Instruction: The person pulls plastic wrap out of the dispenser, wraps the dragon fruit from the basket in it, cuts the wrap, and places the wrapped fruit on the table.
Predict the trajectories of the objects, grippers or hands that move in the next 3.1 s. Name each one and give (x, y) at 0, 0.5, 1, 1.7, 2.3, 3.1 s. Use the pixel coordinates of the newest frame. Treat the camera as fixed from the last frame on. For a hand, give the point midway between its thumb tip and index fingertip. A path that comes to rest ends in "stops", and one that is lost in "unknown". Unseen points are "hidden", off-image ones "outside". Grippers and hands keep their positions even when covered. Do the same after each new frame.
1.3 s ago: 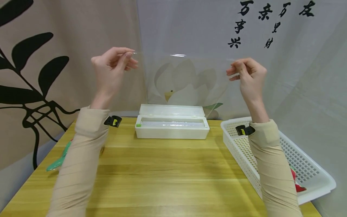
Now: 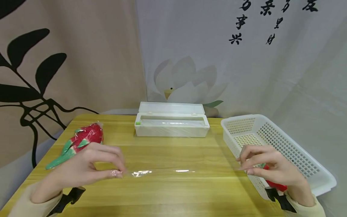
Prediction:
clear plastic wrap sheet: (179, 153) (176, 171) (174, 170) (174, 173) stops
left hand: (120, 177) (124, 211) outside outside outside (141, 211)
right hand: (240, 172) (226, 196) (214, 205) (216, 210) (221, 216) (225, 206)

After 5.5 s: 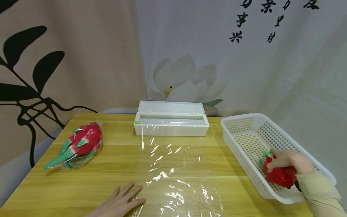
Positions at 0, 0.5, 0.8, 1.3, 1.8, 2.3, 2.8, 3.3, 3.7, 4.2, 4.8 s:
red and green dragon fruit: (279, 171) (266, 158) (265, 148) (257, 136) (230, 137) (198, 153) (178, 170) (174, 177) (175, 177) stops
left hand: (140, 211) (140, 211) (141, 212) (141, 212) (140, 211) (140, 212) (140, 212) (141, 211) (141, 212) (142, 213) outside
right hand: (265, 158) (255, 150) (253, 142) (247, 133) (224, 139) (192, 158) (176, 175) (170, 185) (171, 183) (178, 182) (202, 203)

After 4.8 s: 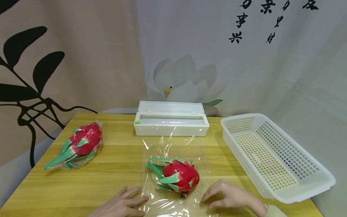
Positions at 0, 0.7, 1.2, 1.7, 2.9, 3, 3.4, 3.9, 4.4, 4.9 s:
clear plastic wrap sheet: (175, 172) (175, 172) (175, 169) (174, 163) (174, 159) (174, 159) (174, 159) (174, 157) (174, 154) (174, 153)
red and green dragon fruit: (177, 177) (177, 177) (177, 177) (177, 177) (177, 176) (176, 176) (176, 176) (175, 173) (175, 163) (175, 161)
left hand: outside outside (141, 213) (145, 190) (157, 172) (157, 173) (161, 181) (162, 175) (161, 161) (159, 156)
right hand: (202, 203) (209, 211) (207, 195) (200, 178) (193, 171) (192, 171) (185, 181) (183, 173) (184, 158) (183, 152)

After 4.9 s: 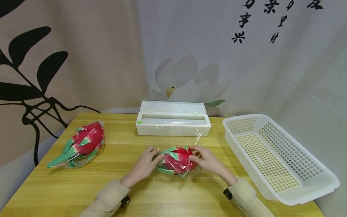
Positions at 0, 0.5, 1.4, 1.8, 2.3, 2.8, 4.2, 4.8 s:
clear plastic wrap sheet: (176, 153) (175, 150) (176, 143) stops
red and green dragon fruit: (176, 161) (176, 155) (175, 145) stops
left hand: (161, 156) (159, 151) (156, 138) (159, 136) (161, 137) (165, 135) (142, 121) (141, 122)
right hand: (184, 152) (183, 145) (189, 134) (183, 132) (176, 137) (175, 137) (153, 122) (138, 125)

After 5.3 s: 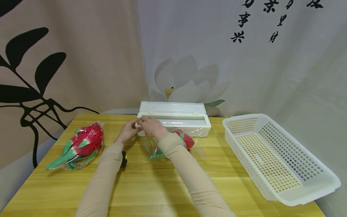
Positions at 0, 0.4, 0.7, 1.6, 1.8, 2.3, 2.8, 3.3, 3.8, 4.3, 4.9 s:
left hand: (140, 122) (140, 122) (141, 123) (141, 123) (141, 123) (141, 123) (141, 123) (141, 124) (142, 129) (149, 142) (155, 149)
right hand: (138, 127) (141, 127) (152, 126) (180, 124) (189, 123) (200, 126) (200, 128) (201, 129) (201, 129) (195, 140) (190, 145)

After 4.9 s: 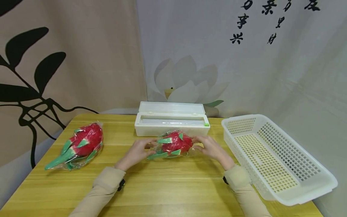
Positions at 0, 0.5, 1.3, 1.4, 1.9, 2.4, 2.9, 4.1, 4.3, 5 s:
right hand: (189, 145) (189, 142) (187, 145) (187, 146) (188, 145) (181, 140) (179, 140) stops

